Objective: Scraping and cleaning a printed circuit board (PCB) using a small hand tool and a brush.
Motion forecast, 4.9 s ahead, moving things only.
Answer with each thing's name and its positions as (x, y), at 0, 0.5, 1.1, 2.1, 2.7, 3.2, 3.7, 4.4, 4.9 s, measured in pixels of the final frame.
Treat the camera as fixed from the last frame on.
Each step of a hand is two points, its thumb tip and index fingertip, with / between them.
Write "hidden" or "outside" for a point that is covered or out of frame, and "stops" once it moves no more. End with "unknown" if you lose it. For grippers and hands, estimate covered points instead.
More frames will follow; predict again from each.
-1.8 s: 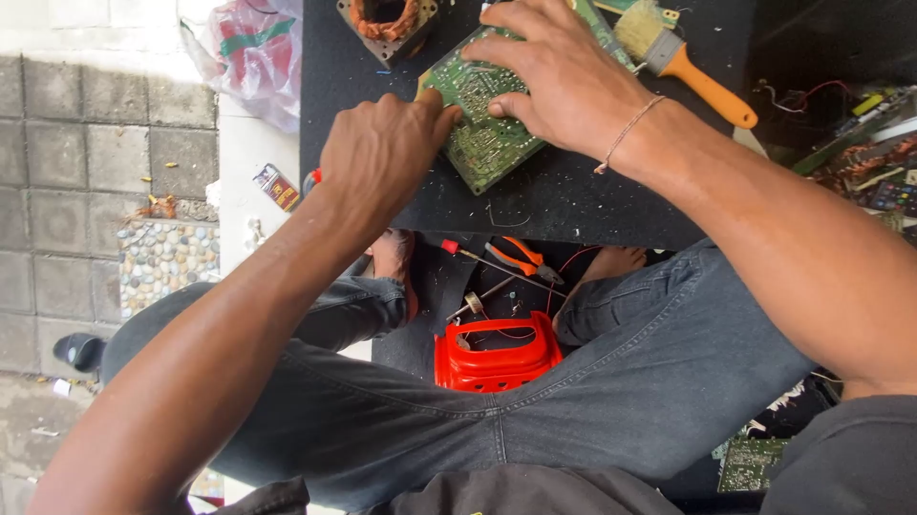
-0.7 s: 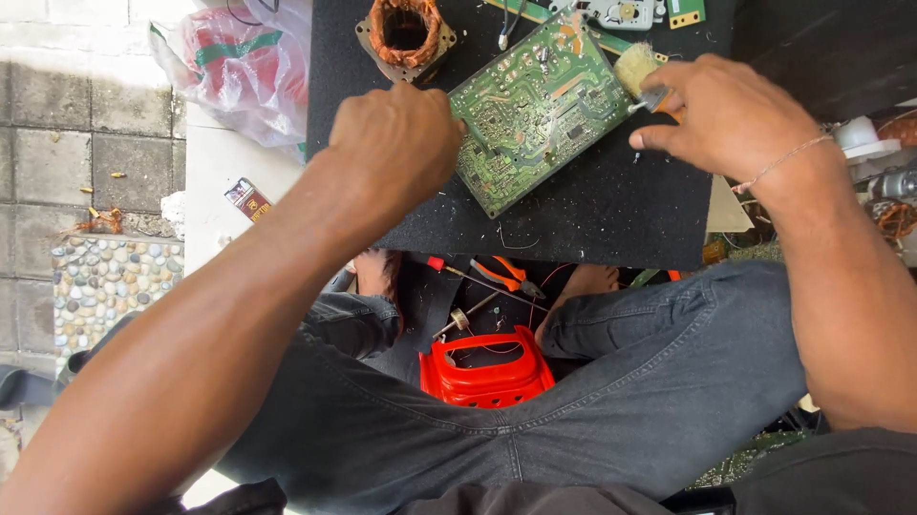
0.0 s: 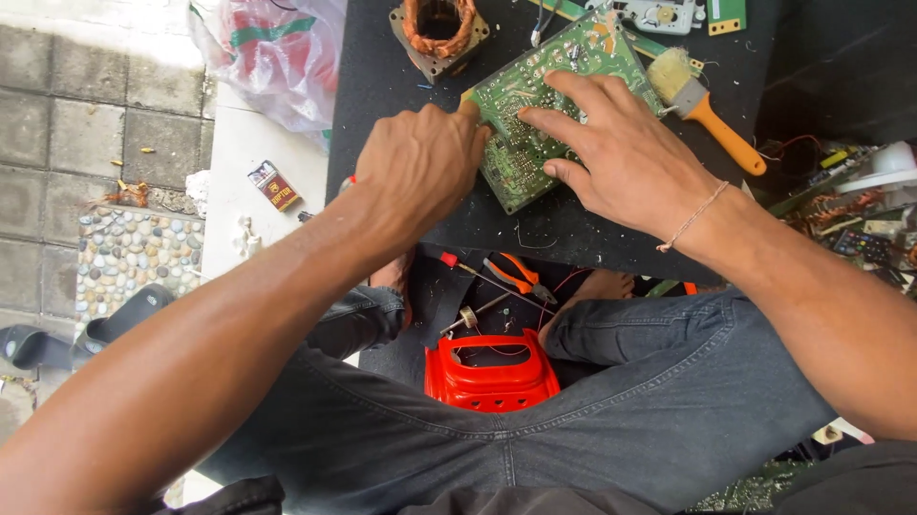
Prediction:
red utility knife: (415, 154) (425, 155) (426, 158) stops
left hand: (487, 125)/(453, 136) (496, 126)/(461, 140) (499, 132)/(460, 140) stops

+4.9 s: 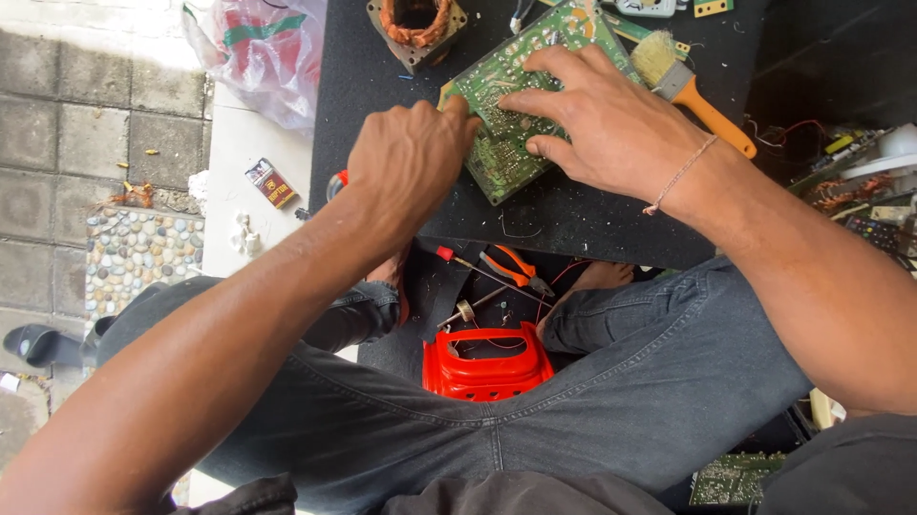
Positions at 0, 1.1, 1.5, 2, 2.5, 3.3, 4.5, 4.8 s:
large green circuit board: (536, 99) (534, 98) (537, 98) (538, 99) (535, 95) (549, 103) (578, 123) (576, 122)
red utility knife: (405, 152) (404, 145) (409, 151) (409, 151) (407, 153) (400, 153) (436, 182) (444, 189)
left hand: (478, 120)/(440, 131) (475, 111)/(439, 123) (480, 119)/(443, 135) (481, 120)/(443, 135) (478, 119)/(439, 131) (478, 117)/(435, 123) (510, 151)/(470, 164) (518, 161)/(480, 172)
right hand: (536, 147)/(507, 100) (538, 144)/(508, 93) (540, 147)/(509, 95) (538, 153)/(509, 95) (532, 155)/(505, 93) (516, 158)/(516, 103) (537, 160)/(547, 134) (537, 162)/(548, 135)

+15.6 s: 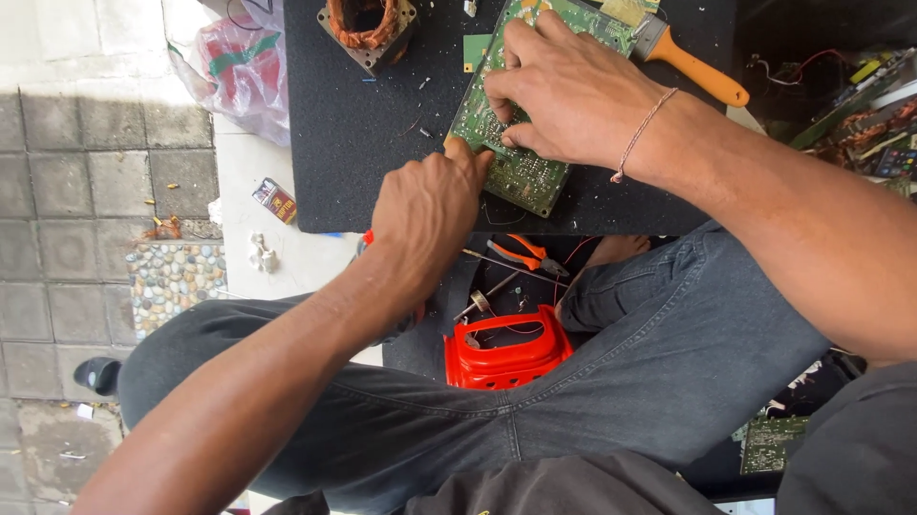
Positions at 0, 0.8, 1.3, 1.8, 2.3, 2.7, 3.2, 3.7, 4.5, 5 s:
paintbrush with orange handle: (669, 50) (669, 50) (669, 50) (669, 50) (669, 50) (669, 50) (669, 50) (659, 50) (660, 91) (596, 41)
red utility knife: (427, 196) (423, 194) (434, 200) (412, 187) (388, 172) (368, 170) (387, 152) (427, 117) (432, 49) (425, 17)
left hand: (489, 157)/(455, 172) (485, 155)/(450, 171) (495, 161)/(462, 175) (476, 143)/(437, 164) (454, 124)/(413, 151) (433, 125)/(391, 151) (448, 132)/(403, 131) (489, 100)/(446, 79) (490, 17)/(444, 11) outside
right hand: (509, 148)/(512, 114) (508, 145)/(509, 114) (509, 146)/(513, 112) (506, 150)/(514, 113) (496, 151)/(515, 110) (495, 130)/(519, 104) outside (659, 102)/(674, 75) (691, 109)/(666, 66) (614, 57)/(604, 28)

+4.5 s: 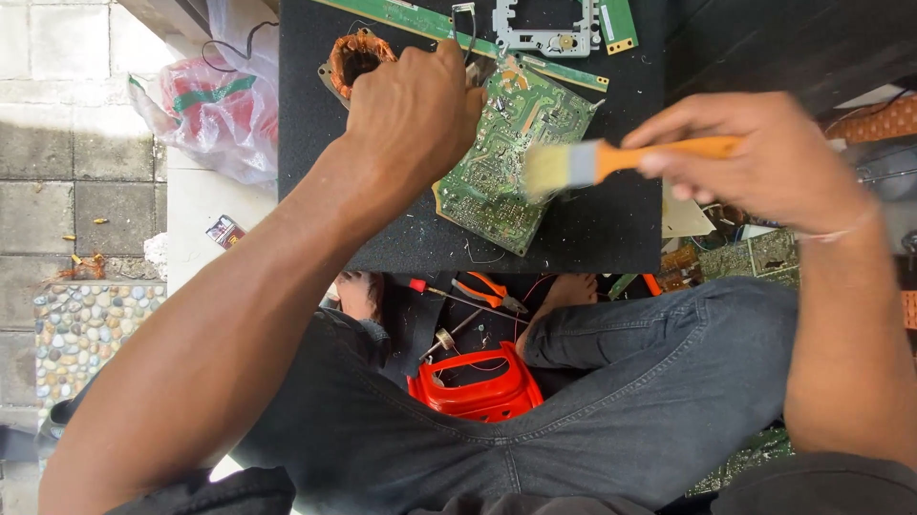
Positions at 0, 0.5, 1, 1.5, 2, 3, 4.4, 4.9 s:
paintbrush with orange handle: (625, 157) (574, 115) (564, 117) (554, 107) (523, 163) (616, 146) (612, 122) (612, 122)
red utility knife: (430, 112) (424, 84) (422, 100) (420, 106) (400, 112) (387, 126) (404, 218) (410, 220)
left hand: (483, 90)/(442, 81) (473, 56)/(431, 55) (471, 79)/(430, 68) (469, 84)/(428, 73) (447, 83)/(407, 84) (445, 111)/(402, 113) (466, 191)/(421, 203) (473, 189)/(431, 202)
right hand: (651, 173)/(629, 139) (590, 129)/(580, 106) (561, 129)/(552, 108) (545, 110)/(537, 99) (517, 170)/(503, 164) (603, 123)/(626, 110) (487, 182)/(492, 133) (489, 181)/(502, 132)

